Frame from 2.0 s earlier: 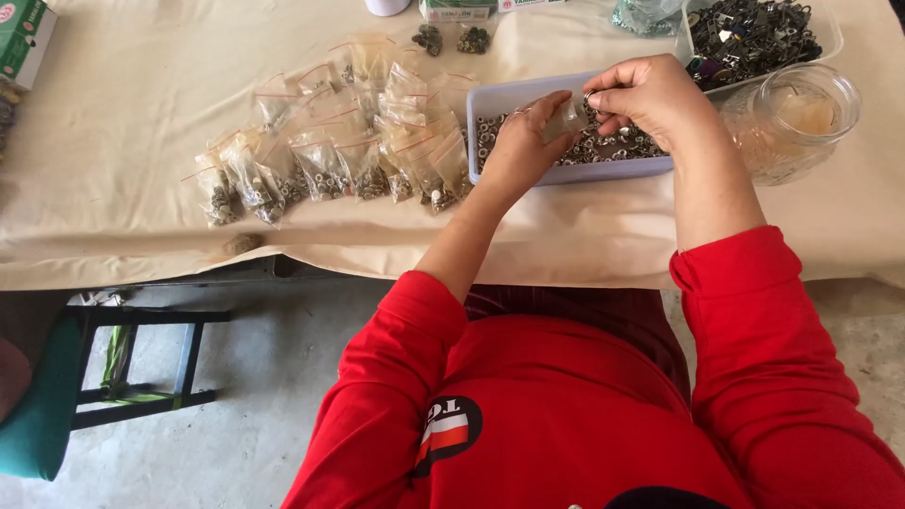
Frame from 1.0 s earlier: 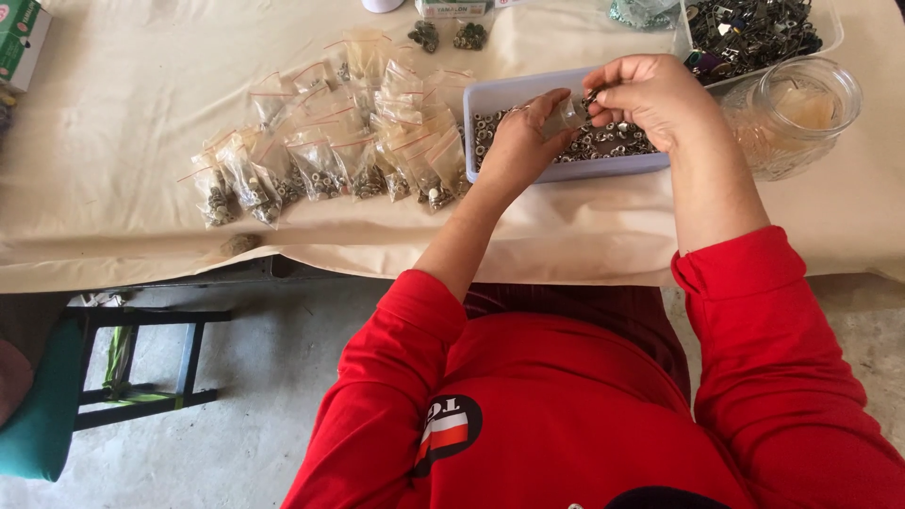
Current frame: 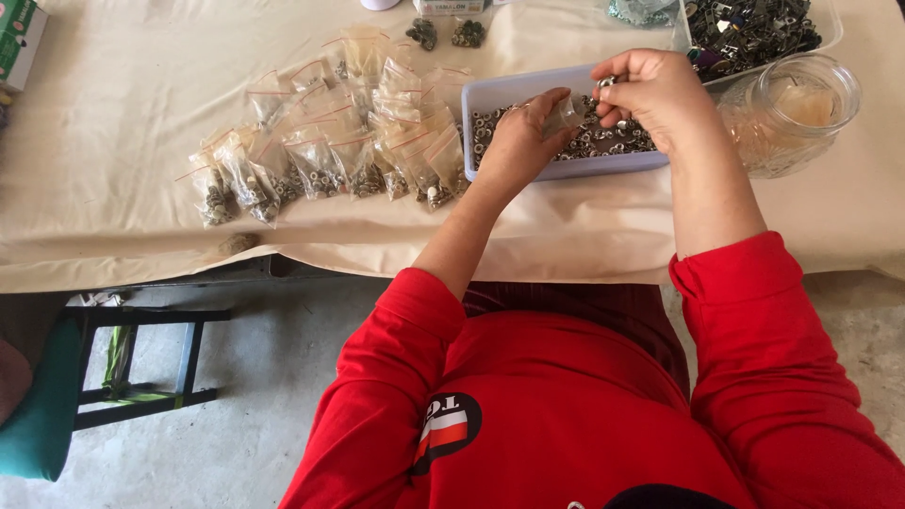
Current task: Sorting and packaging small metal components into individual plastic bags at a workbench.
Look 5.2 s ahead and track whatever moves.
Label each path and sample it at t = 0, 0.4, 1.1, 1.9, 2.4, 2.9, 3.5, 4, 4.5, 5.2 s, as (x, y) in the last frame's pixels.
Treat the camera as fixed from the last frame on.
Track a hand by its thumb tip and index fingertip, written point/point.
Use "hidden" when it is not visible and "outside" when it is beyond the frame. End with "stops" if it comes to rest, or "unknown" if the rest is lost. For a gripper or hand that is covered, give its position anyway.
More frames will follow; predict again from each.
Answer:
handful of small metal rings: (605, 82) (597, 81) (587, 95) hidden hidden hidden hidden hidden hidden hidden
right hand: (598, 95)/(592, 79) (589, 87)/(587, 73) (595, 101)/(578, 89) (600, 88)/(600, 71) (596, 107)/(572, 80) (590, 89)/(565, 83) (571, 153)/(573, 136) (596, 89)/(594, 87) (588, 98)/(588, 92) (582, 105)/(575, 93)

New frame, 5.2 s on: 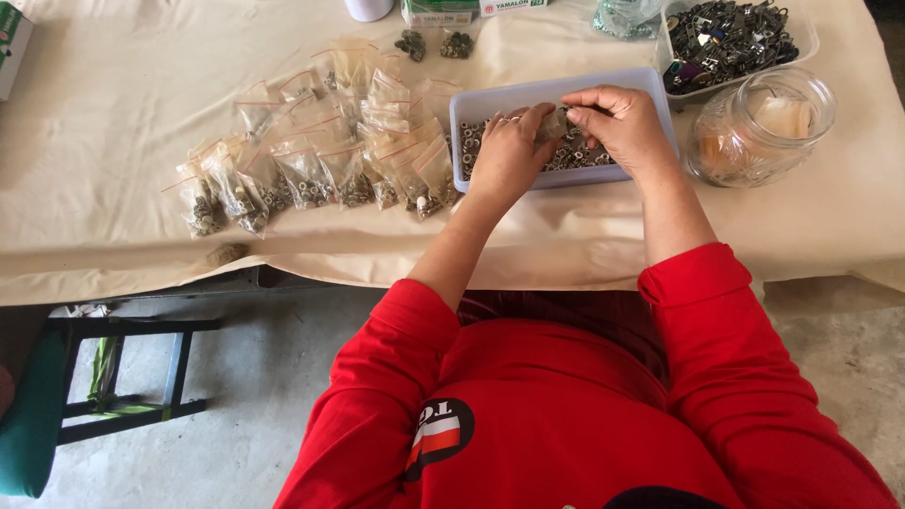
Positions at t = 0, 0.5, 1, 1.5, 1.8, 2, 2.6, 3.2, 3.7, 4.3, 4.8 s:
small clear zip bag: (553, 124) (553, 125) (553, 125) (525, 106) (527, 108) (531, 111) (541, 117) stops
left hand: (554, 144)/(550, 107) (554, 143)/(551, 107) (556, 142)/(551, 106) (541, 114)/(525, 82) (543, 116)/(528, 85) (546, 120)/(531, 87) (555, 131)/(543, 97) stops
right hand: (569, 113)/(563, 102) (570, 113)/(561, 99) (576, 107)/(569, 101) (550, 164)/(548, 141) (562, 132)/(560, 132) (578, 103)/(578, 100) (588, 89)/(581, 82) (565, 104)/(563, 93) (571, 100)/(569, 93) (567, 91)/(564, 87) (564, 95)/(561, 88)

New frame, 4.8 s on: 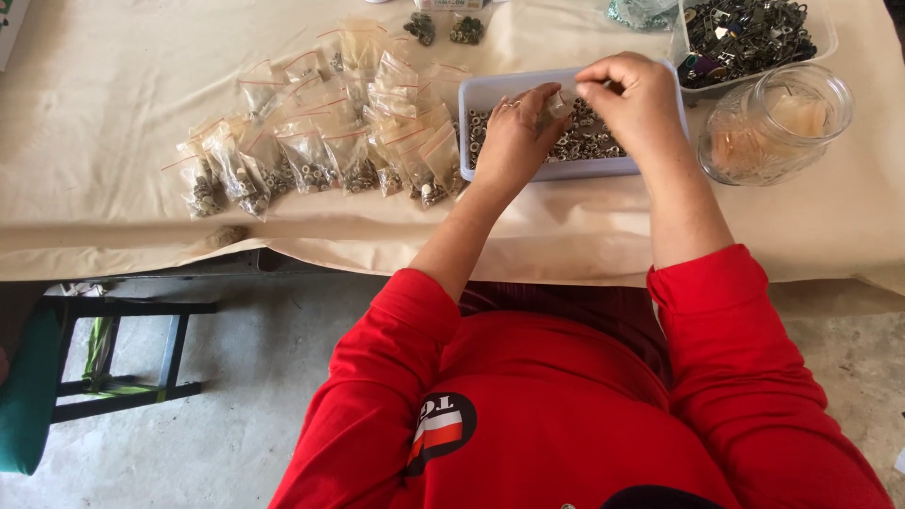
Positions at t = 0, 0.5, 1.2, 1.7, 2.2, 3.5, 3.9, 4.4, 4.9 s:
small clear zip bag: (556, 106) (556, 107) (557, 108) (556, 108) (557, 108) (538, 92) (536, 94) (540, 100) (544, 102)
left hand: (567, 122)/(557, 87) (566, 122)/(559, 89) (569, 123)/(559, 89) (567, 123)/(558, 89) (569, 123)/(559, 88) (551, 102)/(537, 67) (550, 102)/(534, 68) (554, 109)/(539, 74) (557, 114)/(542, 77)
right hand: (579, 86)/(576, 79) (590, 158)/(595, 151) (598, 91)/(602, 86) (581, 96)/(580, 92) (580, 86)/(578, 82) (553, 123)/(543, 128) (545, 134)/(548, 140) (608, 53)/(606, 53) (574, 78)/(573, 70)

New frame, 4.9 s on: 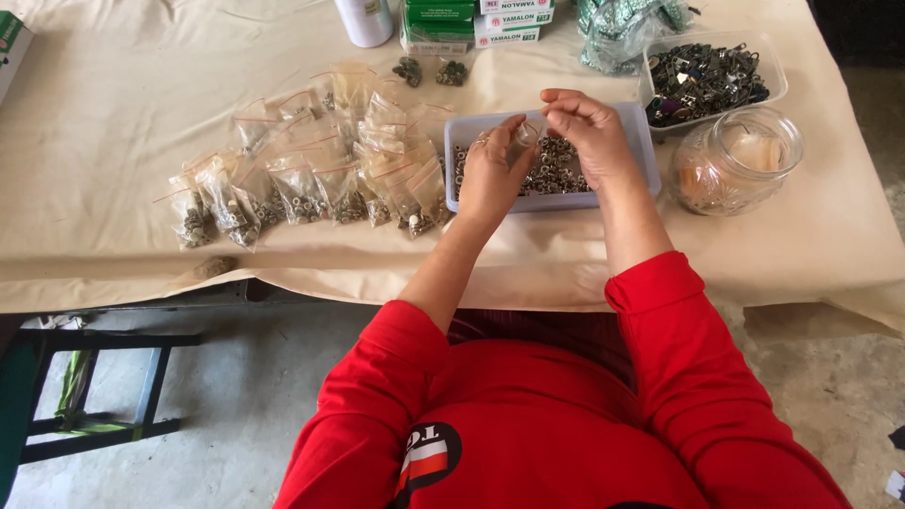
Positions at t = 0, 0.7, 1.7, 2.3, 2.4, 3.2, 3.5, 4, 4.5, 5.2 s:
small clear zip bag: (522, 139) (520, 137) (525, 140) (526, 142) (526, 142) (526, 143) (528, 144) (530, 142) (526, 142) (532, 154)
small silver metal ring: hidden hidden hidden hidden hidden hidden hidden hidden (561, 130) (546, 145)
left hand: (534, 149)/(519, 116) (535, 146)/(519, 114) (538, 150)/(525, 119) (541, 153)/(528, 121) (540, 153)/(526, 120) (539, 154)/(528, 122) (540, 154)/(529, 120) (541, 156)/(532, 126) (536, 154)/(526, 115) (542, 155)/(542, 138)
right hand: (549, 118)/(547, 111) (549, 160)/(550, 165) (548, 121)/(539, 108) (557, 119)/(540, 115) (554, 119)/(538, 116) (542, 140)/(535, 125) (555, 143)/(542, 130) (556, 142)/(543, 124) (563, 130)/(557, 118) (552, 138)/(548, 135)

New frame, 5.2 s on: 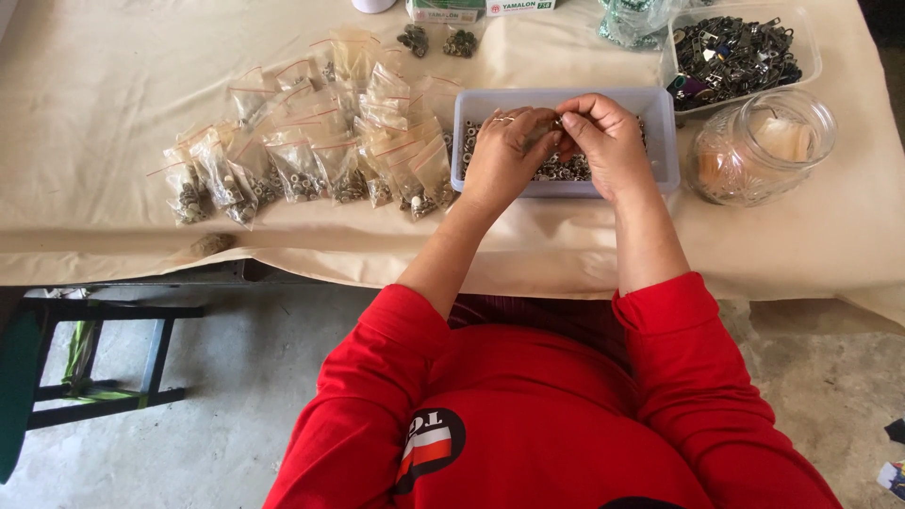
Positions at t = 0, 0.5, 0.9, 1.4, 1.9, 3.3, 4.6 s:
left hand: (554, 135)/(555, 115) (554, 131)/(555, 111) (555, 131)/(554, 116) (555, 127)/(554, 116) (552, 133)/(549, 126) (554, 151)/(545, 78) (555, 130)/(541, 90)
right hand: (565, 117)/(561, 113) (556, 129)/(560, 112) (557, 130)/(558, 116) (556, 135)/(552, 114) (560, 128)/(551, 116) (577, 116)/(573, 98) (567, 132)/(572, 131)

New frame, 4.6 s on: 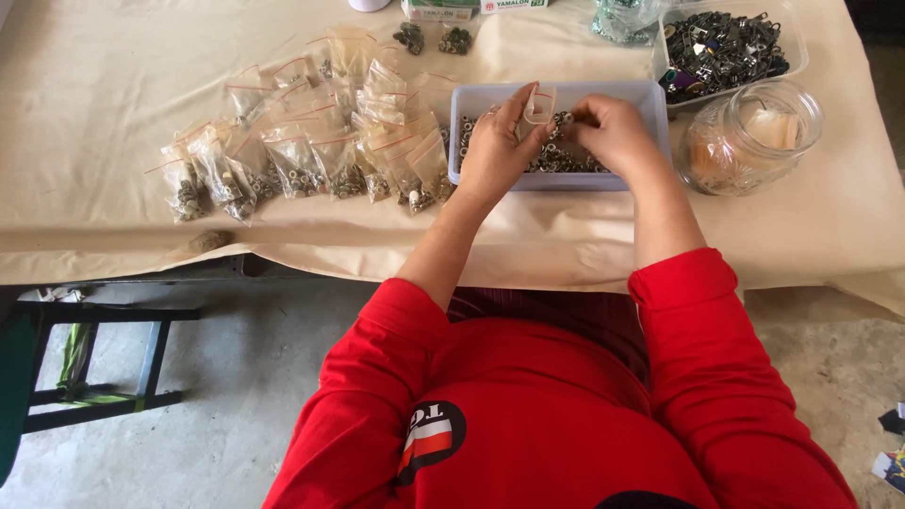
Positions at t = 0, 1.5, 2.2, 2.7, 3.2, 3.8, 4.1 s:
left hand: (548, 125)/(534, 85) (551, 140)/(548, 101) (552, 144)/(546, 102) (551, 136)/(544, 97) (536, 115)/(519, 81) (543, 135)/(535, 101) (545, 137)/(537, 103)
right hand: (560, 128)/(564, 127) (566, 102)/(571, 100) (568, 95)/(571, 102) (579, 95)/(579, 101) (552, 171)/(552, 168) (570, 95)/(578, 93) (561, 104)/(562, 97)

